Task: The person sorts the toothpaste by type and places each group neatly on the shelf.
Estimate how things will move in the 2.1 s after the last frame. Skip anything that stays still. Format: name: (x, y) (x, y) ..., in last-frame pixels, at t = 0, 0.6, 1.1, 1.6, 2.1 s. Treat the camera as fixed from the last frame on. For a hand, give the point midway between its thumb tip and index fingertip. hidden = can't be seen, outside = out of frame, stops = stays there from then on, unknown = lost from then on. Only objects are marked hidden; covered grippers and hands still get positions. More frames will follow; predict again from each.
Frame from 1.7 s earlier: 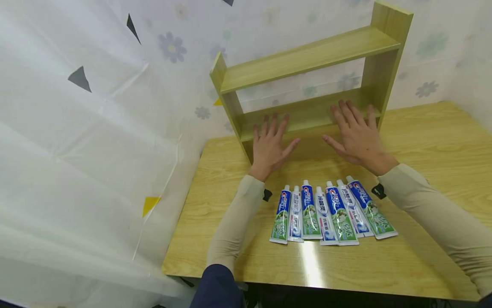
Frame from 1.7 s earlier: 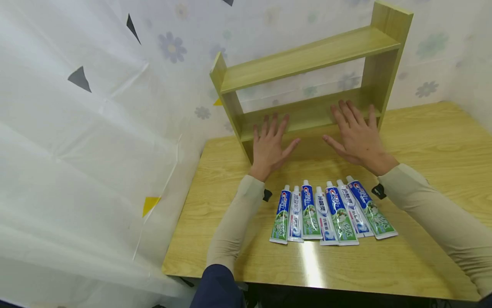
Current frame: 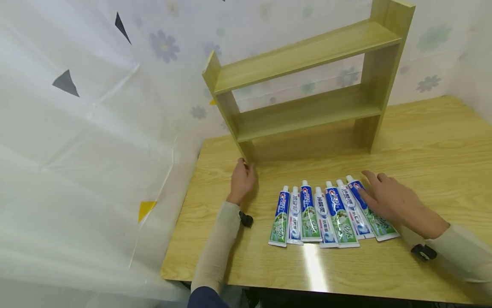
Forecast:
blue and green Crest toothpaste tube: (371, 210) (371, 210) (370, 207) (369, 180) (377, 115)

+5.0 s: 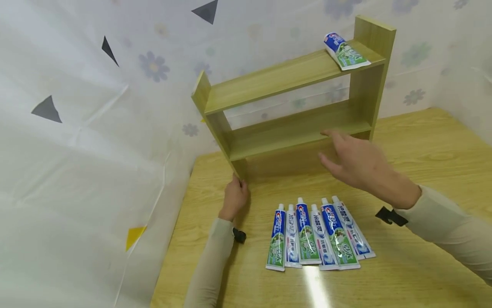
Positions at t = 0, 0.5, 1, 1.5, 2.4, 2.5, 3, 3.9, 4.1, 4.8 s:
white toothpaste tube with blue lettering: (354, 228) (354, 228) (355, 231) (358, 228) (347, 184) (348, 175) (349, 161) (346, 130) (345, 126) (343, 117)
right hand: (323, 147) (331, 201) (339, 207) (341, 208) (332, 166) (332, 157) (333, 143) (334, 115) stops

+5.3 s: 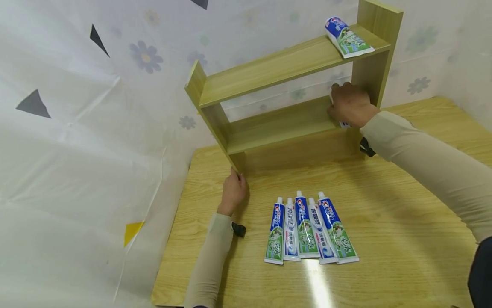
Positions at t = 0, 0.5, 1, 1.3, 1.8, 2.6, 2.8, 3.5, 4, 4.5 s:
right hand: (340, 103) (340, 101) (337, 109) (331, 125) (323, 155) (317, 194) (316, 195) (320, 193) (324, 193) (325, 196)

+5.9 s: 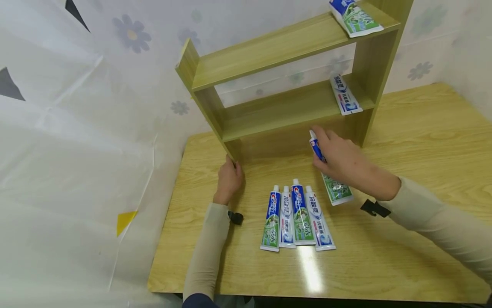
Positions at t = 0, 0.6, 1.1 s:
blue and green Crest toothpaste tube: (330, 169) (326, 142) hidden
right hand: (315, 143) (310, 111) unknown

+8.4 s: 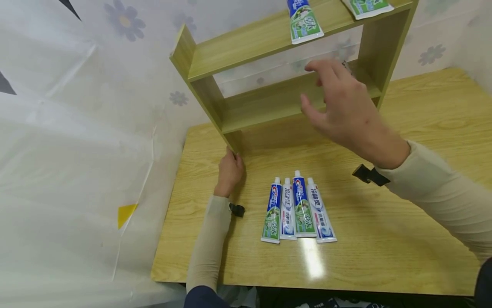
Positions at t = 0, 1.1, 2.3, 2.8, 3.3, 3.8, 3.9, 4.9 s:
white toothpaste tube with blue lettering: (320, 211) (320, 211) (321, 212) (328, 213) (332, 211) (333, 183) (335, 176) (326, 104)

